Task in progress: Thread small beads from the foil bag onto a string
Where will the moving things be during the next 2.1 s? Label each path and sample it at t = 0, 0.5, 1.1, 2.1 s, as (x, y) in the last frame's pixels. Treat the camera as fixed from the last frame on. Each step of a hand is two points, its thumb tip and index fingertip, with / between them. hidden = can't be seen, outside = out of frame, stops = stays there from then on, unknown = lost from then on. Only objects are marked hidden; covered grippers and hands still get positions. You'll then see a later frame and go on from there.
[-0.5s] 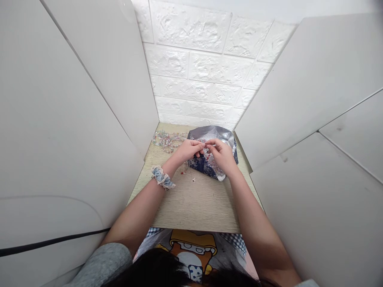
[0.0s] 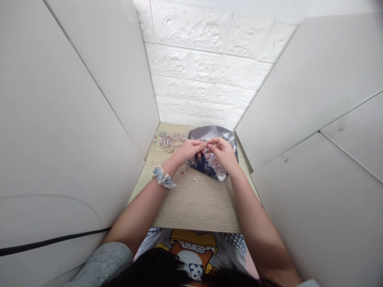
left hand: (209, 145)/(206, 153) (207, 147)/(206, 155) (208, 145)/(206, 152) (201, 141)/(201, 149)
right hand: (208, 146)/(209, 144) (207, 148)/(206, 148) (211, 144)/(212, 147) (247, 137)/(245, 138)

